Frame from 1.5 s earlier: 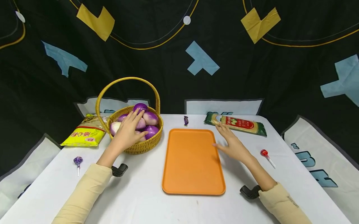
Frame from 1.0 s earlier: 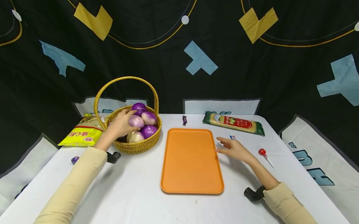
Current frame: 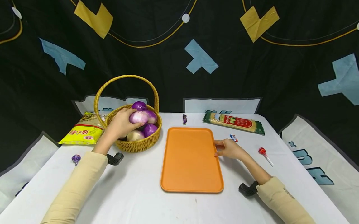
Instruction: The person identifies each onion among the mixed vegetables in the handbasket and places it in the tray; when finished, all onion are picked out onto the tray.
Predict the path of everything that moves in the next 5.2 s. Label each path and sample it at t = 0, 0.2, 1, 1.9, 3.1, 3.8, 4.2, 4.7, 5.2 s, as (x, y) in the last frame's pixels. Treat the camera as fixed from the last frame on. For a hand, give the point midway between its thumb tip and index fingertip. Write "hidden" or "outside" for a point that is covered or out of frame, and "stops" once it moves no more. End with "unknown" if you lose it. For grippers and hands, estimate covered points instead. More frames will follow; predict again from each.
pale pink onion: (139, 118) (148, 118) (180, 133) (176, 133) stops
small white onion: (117, 128) (117, 128) (117, 128) (117, 128) (121, 129) (127, 120) (149, 109) (185, 122) (198, 131)
left hand: (137, 117) (145, 117) (176, 132) (175, 126) (121, 122) (125, 115) (148, 107) (184, 122) (198, 130)

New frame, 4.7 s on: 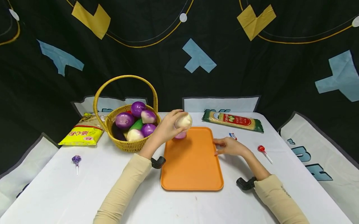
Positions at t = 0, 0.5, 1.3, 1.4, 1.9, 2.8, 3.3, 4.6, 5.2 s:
small white onion: (183, 121) (197, 130) (193, 132) stops
large white onion: (135, 136) (135, 136) (135, 136) (135, 136) (135, 136) (135, 136) (135, 135) (162, 128) (175, 143)
left hand: (182, 121) (197, 129) (194, 130) (192, 130) (174, 125) (130, 127) (136, 133) (160, 125) (175, 141)

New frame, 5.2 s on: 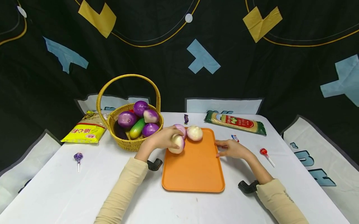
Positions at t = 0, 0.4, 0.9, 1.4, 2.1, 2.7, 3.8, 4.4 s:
purple and white onion: (151, 116) (151, 116) (151, 116) (151, 116) (151, 116) (151, 116) (150, 118) (170, 118)
left hand: (177, 141) (179, 141) (178, 141) (173, 134) (148, 119) (145, 104) (147, 113) (166, 116)

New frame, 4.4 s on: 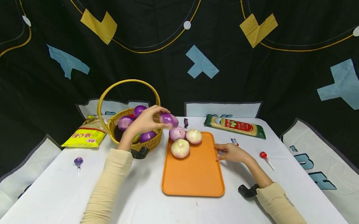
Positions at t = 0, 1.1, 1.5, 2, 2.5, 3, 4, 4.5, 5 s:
purple and white onion: (169, 121) (197, 146) stops
purple onion: (140, 111) (140, 111) (140, 111) (140, 111) (140, 111) (142, 113) (142, 113) (143, 111) (159, 120)
left hand: (165, 120) (194, 145) (195, 147) (189, 141) (166, 122) (141, 111) (142, 111) (142, 108) (156, 118)

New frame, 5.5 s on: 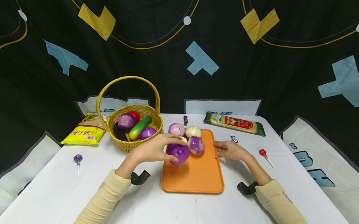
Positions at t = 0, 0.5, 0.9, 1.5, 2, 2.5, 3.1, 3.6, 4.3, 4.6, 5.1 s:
purple onion: (177, 153) (178, 161) (175, 162) stops
dark purple onion: (126, 121) (126, 121) (126, 121) (126, 121) (126, 121) (126, 121) (127, 121) (128, 119) (152, 122) (169, 135) (195, 153)
left hand: (177, 152) (178, 159) (177, 158) (165, 141) (143, 117) (134, 111) (127, 116) (127, 115) (149, 118) (166, 131) (194, 151)

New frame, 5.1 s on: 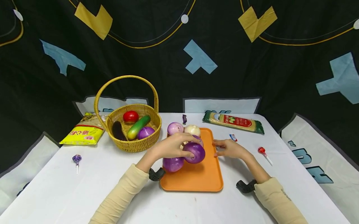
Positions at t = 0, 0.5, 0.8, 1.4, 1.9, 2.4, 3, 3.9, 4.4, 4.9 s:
dark purple onion: (194, 152) (196, 159) stops
bright purple onion: (146, 133) (146, 133) (146, 133) (146, 133) (146, 133) (147, 132) (147, 132) (159, 122) (184, 156) (190, 175)
left hand: (193, 150) (196, 155) (193, 149) (167, 128) (149, 124) (146, 128) (147, 131) (157, 122) (182, 155) (190, 175)

